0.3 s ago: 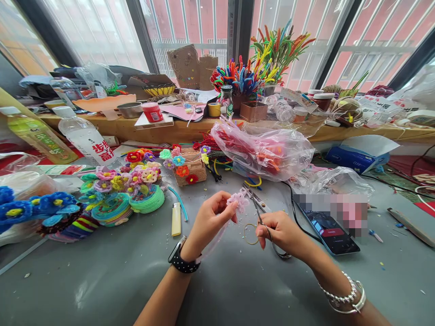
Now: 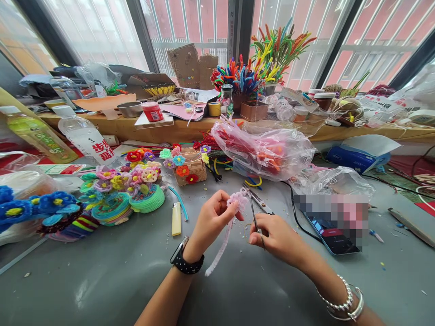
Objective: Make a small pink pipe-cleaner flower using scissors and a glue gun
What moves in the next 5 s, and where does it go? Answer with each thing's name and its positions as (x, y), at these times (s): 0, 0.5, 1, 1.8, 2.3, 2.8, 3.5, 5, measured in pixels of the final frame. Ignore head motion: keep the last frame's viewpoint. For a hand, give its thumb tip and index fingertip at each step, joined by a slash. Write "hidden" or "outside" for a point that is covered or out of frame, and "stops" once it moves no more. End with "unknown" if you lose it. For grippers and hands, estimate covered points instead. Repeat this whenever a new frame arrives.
left hand: (224, 205)/(218, 211) (227, 207)/(219, 212) (226, 206)/(220, 209) (225, 209)/(227, 210) (225, 208)/(229, 208) (224, 208)/(229, 210) stops
right hand: (232, 241)/(237, 245) (226, 237)/(239, 243) (230, 230)/(245, 245) (231, 241)/(245, 240) (238, 237)/(257, 233) (238, 239)/(256, 235) (232, 239)/(249, 232) (234, 230)/(249, 224)

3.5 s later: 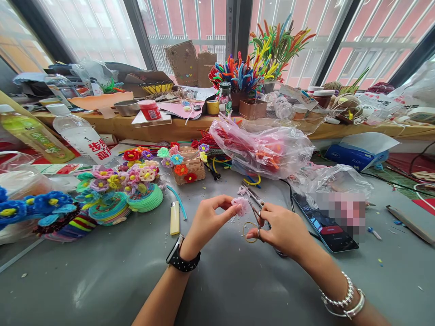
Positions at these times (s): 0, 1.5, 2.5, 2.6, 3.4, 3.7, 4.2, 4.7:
pink pipe-cleaner flower: (239, 206) (239, 206) (232, 196) (232, 195) (228, 198) (228, 199) (229, 198) (225, 195)
small silver scissors: (258, 220) (258, 219) (249, 215) (245, 210) (242, 208) (243, 208) (244, 204) (242, 204)
left hand: (226, 209)/(225, 211) (224, 209)/(225, 210) (217, 199)/(215, 201) (216, 199)/(213, 203) (216, 198)/(213, 191) (216, 199)/(215, 198) (216, 200)/(213, 199) (212, 196)/(211, 195)
right hand: (231, 237)/(248, 230) (232, 229)/(248, 223) (229, 226)/(237, 227) (227, 221)/(232, 221) (223, 216)/(228, 216) (226, 217)/(230, 218) (232, 213)/(233, 212) (228, 211)/(229, 211)

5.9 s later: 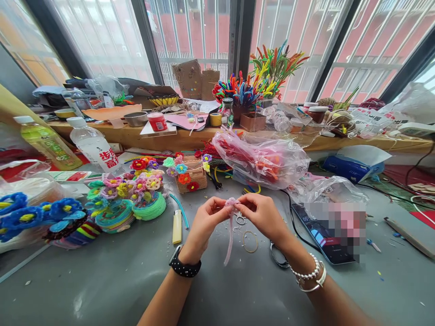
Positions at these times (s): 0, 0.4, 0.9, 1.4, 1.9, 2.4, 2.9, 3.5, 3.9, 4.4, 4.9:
pink pipe-cleaner flower: (231, 207) (228, 206) (227, 209) (233, 197) (229, 202) (225, 203) (229, 203) (230, 204) stops
right hand: (222, 209)/(220, 211) (219, 211)/(216, 205) (221, 211)/(216, 213) (224, 202)/(227, 203) (221, 208)/(220, 206) (222, 209)/(219, 211) (223, 207)/(221, 206) (222, 211)/(216, 206) (224, 209)/(221, 207) (221, 212)/(219, 213) (223, 207)/(219, 205)

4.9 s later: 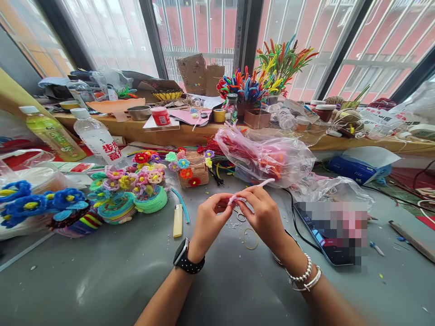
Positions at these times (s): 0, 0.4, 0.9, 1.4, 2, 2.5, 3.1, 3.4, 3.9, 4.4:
pink pipe-cleaner flower: (235, 199) (234, 200) (233, 201) (229, 205) (227, 198) (237, 212) (236, 209) (237, 213) (236, 204) (237, 206)
left hand: (221, 208)/(222, 204) (220, 208)/(221, 206) (217, 202)/(220, 202) (212, 204)/(217, 204) (217, 204)/(219, 207) (228, 224)/(228, 230) (228, 220)/(230, 222) (229, 222)/(230, 234) (226, 213)/(228, 215) (228, 217)/(230, 231)
right hand: (224, 203)/(221, 200) (223, 209)/(219, 207) (230, 202)/(225, 196) (222, 208)/(223, 214) (223, 209)/(223, 203) (226, 213)/(226, 216) (223, 223)/(223, 214) (226, 220)/(227, 220) (221, 216)/(222, 207) (223, 214)/(224, 214)

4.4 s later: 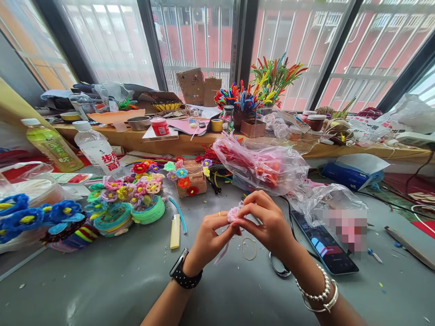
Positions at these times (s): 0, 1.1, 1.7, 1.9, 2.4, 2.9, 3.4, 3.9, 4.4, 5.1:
pink pipe-cleaner flower: (235, 216) (220, 203) (202, 189) (203, 190) (202, 190) (205, 190) (201, 190) (208, 192) (209, 194) (229, 219)
plastic bag of red and pink pipe cleaners: (260, 166) (260, 166) (260, 163) (261, 164) (260, 162) (254, 147) (254, 150) (261, 150) (272, 146) (288, 141)
left hand: (226, 227)/(228, 240) (217, 214)/(223, 215) (200, 201)/(205, 205) (201, 202)/(206, 206) (201, 202)/(206, 207) (201, 203)/(206, 208) (200, 201)/(206, 205) (205, 204)/(213, 205) (207, 204)/(214, 206) (207, 223)/(213, 223)
right hand: (220, 223)/(222, 224) (210, 222)/(212, 229) (213, 174)/(223, 150) (222, 171)/(225, 151) (227, 166)/(232, 150) (237, 154)/(247, 138) (237, 162)/(243, 147) (245, 166)/(251, 147) unknown

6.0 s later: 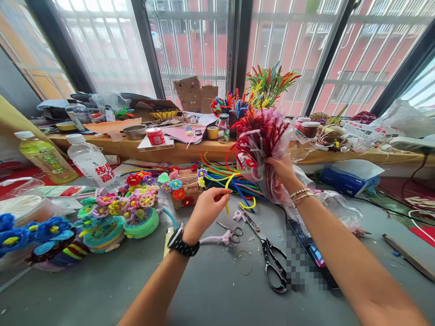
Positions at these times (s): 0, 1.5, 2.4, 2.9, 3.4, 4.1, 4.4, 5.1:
plastic bag of red and pink pipe cleaners: (266, 154) (256, 171) stops
yellow pipe cleaner: (229, 181) (188, 197) (203, 200) (204, 206) (216, 184) (137, 202) (141, 234) (186, 211)
left hand: (214, 199)/(218, 196) (191, 208)/(190, 206) (148, 201)/(148, 200) (151, 199)/(154, 199) (201, 229)/(212, 228) (204, 221)/(204, 225) (205, 224)/(205, 225) (211, 225)/(208, 228)
right hand: (251, 161)/(256, 149) (205, 219)/(206, 221) (243, 193)/(241, 196) (248, 188)/(245, 193) (222, 213)/(221, 216) (207, 226)/(206, 223) (209, 222)/(209, 221) (210, 214)/(211, 212)

